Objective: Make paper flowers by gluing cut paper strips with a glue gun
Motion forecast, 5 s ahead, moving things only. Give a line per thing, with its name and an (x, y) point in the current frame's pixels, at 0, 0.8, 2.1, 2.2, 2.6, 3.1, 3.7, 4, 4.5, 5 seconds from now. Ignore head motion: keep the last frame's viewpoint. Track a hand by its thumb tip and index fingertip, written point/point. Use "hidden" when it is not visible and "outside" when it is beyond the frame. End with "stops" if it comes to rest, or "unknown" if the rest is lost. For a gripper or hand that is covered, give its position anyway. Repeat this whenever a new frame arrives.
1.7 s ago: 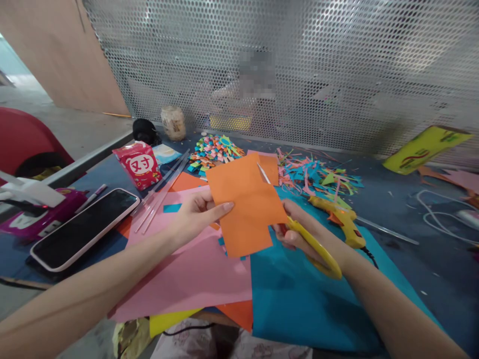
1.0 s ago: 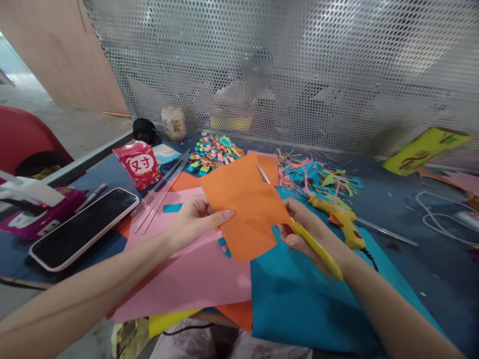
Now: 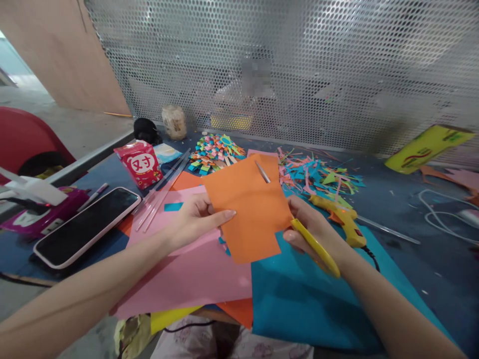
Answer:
yellow-handled scissors: (298, 226) (297, 220) (345, 181) (357, 179) (299, 209) (293, 222) (290, 222) stops
notched orange paper sheet: (246, 208) (250, 211) (242, 208) (239, 202) (217, 170) (220, 178) stops
left hand: (239, 213)/(238, 213) (243, 219)/(244, 215) (241, 207)/(237, 204) (238, 201)/(233, 202) (210, 174)/(207, 169) (216, 180)/(213, 178) (216, 182)/(216, 179) (218, 181)/(215, 181) stops
right hand: (273, 233)/(280, 217) (273, 226)/(284, 216) (374, 142)/(331, 179) (387, 139)/(330, 178) (279, 214)/(290, 211) (276, 229)/(283, 223) (273, 229)/(282, 223) (272, 229)/(283, 224) (271, 228)/(283, 223) (276, 227)/(286, 221)

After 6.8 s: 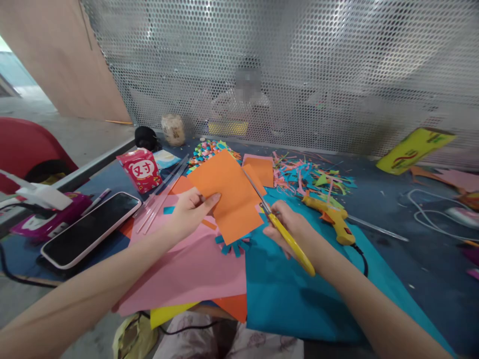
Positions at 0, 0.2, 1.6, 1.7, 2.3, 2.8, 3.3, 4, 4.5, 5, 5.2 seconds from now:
yellow-handled scissors: (274, 219) (274, 220) (275, 221) (276, 221) (302, 199) (306, 197) (308, 195) (283, 217) (279, 226) stops
notched orange paper sheet: (228, 194) (230, 197) (236, 208) (236, 209) (219, 199) (206, 220) stops
orange paper strip: hidden hidden (269, 188) (269, 188) (269, 188) (269, 188) (258, 186) (236, 182) (228, 180) (231, 185) (231, 185)
left hand: (227, 193)/(219, 199) (230, 195)/(222, 201) (233, 207)/(231, 209) (234, 207)/(232, 209) (212, 193)/(214, 194) (240, 191)/(246, 179) (263, 185)/(270, 184) (242, 187)/(230, 184) (236, 188)/(221, 187) (240, 190)/(224, 190) (239, 190)/(226, 191)
right hand: (257, 226)/(273, 221) (256, 227)/(270, 220) (260, 226)/(272, 220) (259, 226)/(274, 221) (283, 199)/(292, 201) (286, 192)/(303, 195) (290, 190)/(305, 194) (268, 223)/(276, 215) (264, 235)/(274, 226) stops

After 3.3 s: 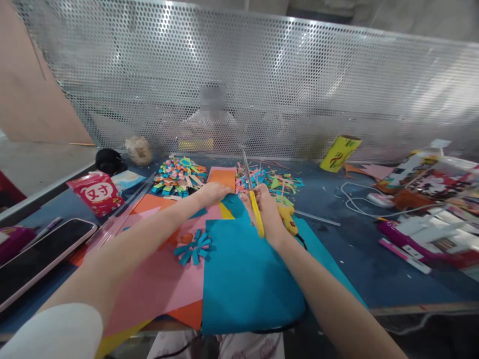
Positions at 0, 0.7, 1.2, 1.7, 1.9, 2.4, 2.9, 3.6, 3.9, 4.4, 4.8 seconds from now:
yellow-handled scissors: (253, 197) (232, 219) (230, 228) stops
orange paper strip: (215, 195) (186, 193) (176, 193) (180, 196) stops
left hand: (226, 193)/(232, 192) (191, 197)/(183, 196) (184, 198)/(173, 200) (187, 200)/(176, 202) stops
right hand: (238, 194)/(251, 197) (218, 226)/(228, 218) (216, 238)/(228, 229) stops

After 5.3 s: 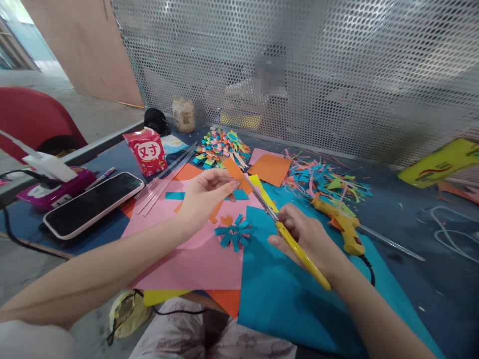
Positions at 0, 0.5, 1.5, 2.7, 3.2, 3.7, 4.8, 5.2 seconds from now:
orange paper strip: (238, 176) (239, 176) (241, 182) (243, 185) (244, 187) (246, 191) (252, 199) (254, 202)
left hand: (245, 182)/(232, 180) (245, 180)/(229, 174) (249, 186)/(231, 180) (247, 181)/(237, 187) (248, 183)/(238, 193) (252, 186)/(239, 195) (258, 195)/(243, 203) (258, 198)/(244, 206)

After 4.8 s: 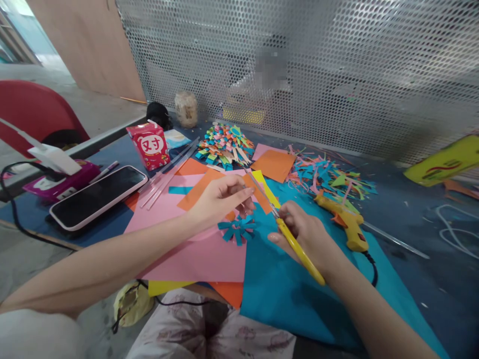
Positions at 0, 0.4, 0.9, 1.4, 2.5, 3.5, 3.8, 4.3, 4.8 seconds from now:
yellow-handled scissors: (281, 224) (283, 221) (307, 203) (321, 196) (328, 195) (331, 195) (330, 195) (306, 199) (296, 204)
orange paper strip: (257, 193) (260, 196) (248, 180) (247, 181) (264, 212) stops
left hand: (263, 189)/(247, 198) (262, 192)/(248, 200) (244, 177)/(235, 184) (244, 177)/(236, 184) (269, 189)/(277, 174) (296, 174)/(302, 170) (275, 164)/(279, 163) (252, 202)/(251, 188) (252, 198)/(253, 194)
right hand: (265, 230)/(281, 222) (265, 224)/(284, 221) (287, 196)/(308, 204) (303, 190)/(323, 197) (316, 190)/(335, 193) (319, 188)/(337, 192) (319, 187)/(336, 193) (297, 196)/(312, 199) (287, 201)/(301, 201)

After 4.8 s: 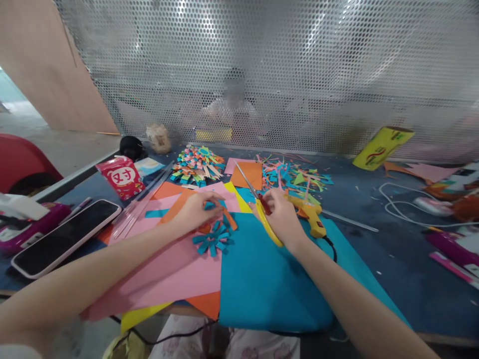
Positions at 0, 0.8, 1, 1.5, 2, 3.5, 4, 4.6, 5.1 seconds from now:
yellow-handled scissors: (260, 206) (255, 223) (256, 225) (255, 225) (255, 228) stops
orange paper strip: (229, 218) (181, 178) (179, 179) (182, 184) (174, 186) stops
left hand: (223, 209)/(224, 205) (191, 179)/(187, 171) (192, 179)/(186, 174) (200, 187)/(193, 178) (207, 189)/(197, 178) (207, 192)/(197, 184) stops
right hand: (252, 206)/(263, 203) (242, 228)/(252, 224) (242, 232)/(250, 226) (240, 232)/(250, 227) (241, 234)/(249, 227) (241, 235)/(248, 228) (241, 234)/(250, 228) (240, 238)/(251, 228) (240, 240)/(252, 229)

